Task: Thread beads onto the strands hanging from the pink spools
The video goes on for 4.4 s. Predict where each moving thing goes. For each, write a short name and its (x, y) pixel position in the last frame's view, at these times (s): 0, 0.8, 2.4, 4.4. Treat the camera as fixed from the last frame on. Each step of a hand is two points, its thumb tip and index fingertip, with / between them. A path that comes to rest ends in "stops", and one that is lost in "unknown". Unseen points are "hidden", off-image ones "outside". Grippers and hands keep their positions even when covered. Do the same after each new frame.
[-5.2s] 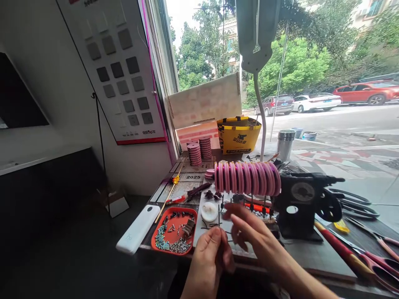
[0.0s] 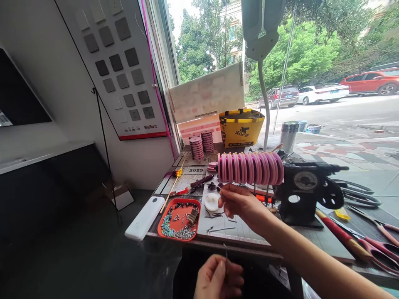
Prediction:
thin strand with dark beads: (225, 248) (225, 220) (227, 221) (228, 232)
left hand: (227, 255)/(229, 263) (230, 233)/(232, 247) (236, 225)/(242, 243) (251, 280)/(251, 255)
right hand: (221, 190)/(223, 196) (223, 198)/(229, 205) (230, 194)/(229, 199) (232, 192)/(232, 197)

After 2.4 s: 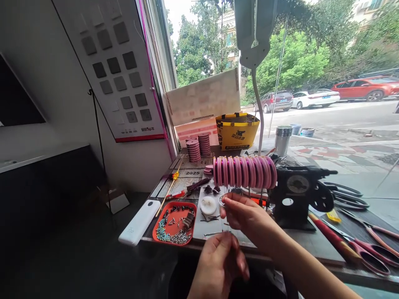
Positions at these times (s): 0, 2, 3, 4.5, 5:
thin strand with dark beads: (221, 226) (222, 236) (223, 232) (225, 252) (225, 255)
left hand: (230, 230)/(237, 248) (245, 286)/(246, 260) (234, 236)/(232, 249) unknown
right hand: (225, 198)/(224, 203) (227, 196)/(227, 201) (223, 202)/(227, 210) stops

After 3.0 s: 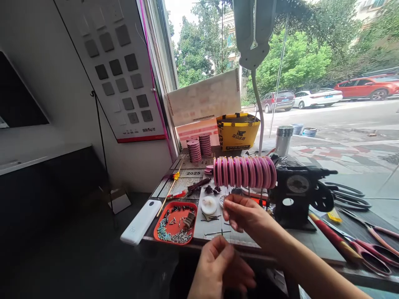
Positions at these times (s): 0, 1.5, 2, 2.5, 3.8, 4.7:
thin strand with dark beads: (222, 230) (224, 249) (224, 252) (230, 256) (220, 233) hidden
thin strand with dark beads: hidden hidden hidden hidden (228, 203) (237, 213)
right hand: (223, 201)/(226, 209) (222, 201)/(225, 209) (222, 202)/(225, 211) (222, 203)/(229, 213) (224, 229)/(228, 240) (230, 198)/(234, 205)

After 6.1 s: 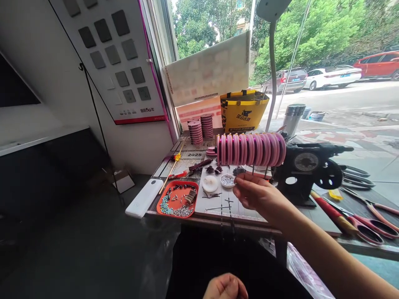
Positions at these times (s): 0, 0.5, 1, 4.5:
thin strand with dark beads: (232, 226) (234, 226) (231, 214) (232, 218)
right hand: (236, 178)/(239, 184) (237, 176)/(242, 182) (234, 170)/(237, 178) (233, 173)/(235, 180)

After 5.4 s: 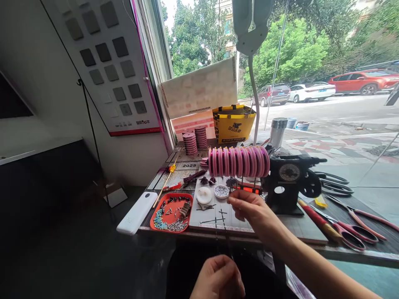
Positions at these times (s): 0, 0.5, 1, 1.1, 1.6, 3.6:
thin strand with dark beads: hidden (229, 194) (229, 194) (229, 194) (237, 199) (233, 198)
right hand: (227, 200)/(232, 207) (228, 258)/(229, 268) (237, 207)/(232, 205) (233, 194)/(229, 191) (229, 187)/(233, 195) (228, 183)/(233, 191)

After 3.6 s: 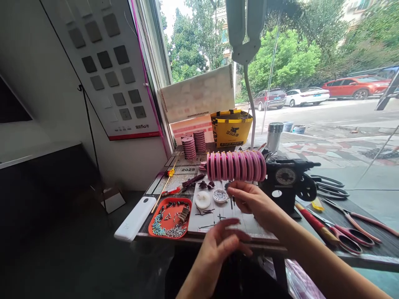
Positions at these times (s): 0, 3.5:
thin strand with dark beads: (232, 203) (233, 269)
right hand: (227, 188)/(232, 196) (233, 284)/(235, 291)

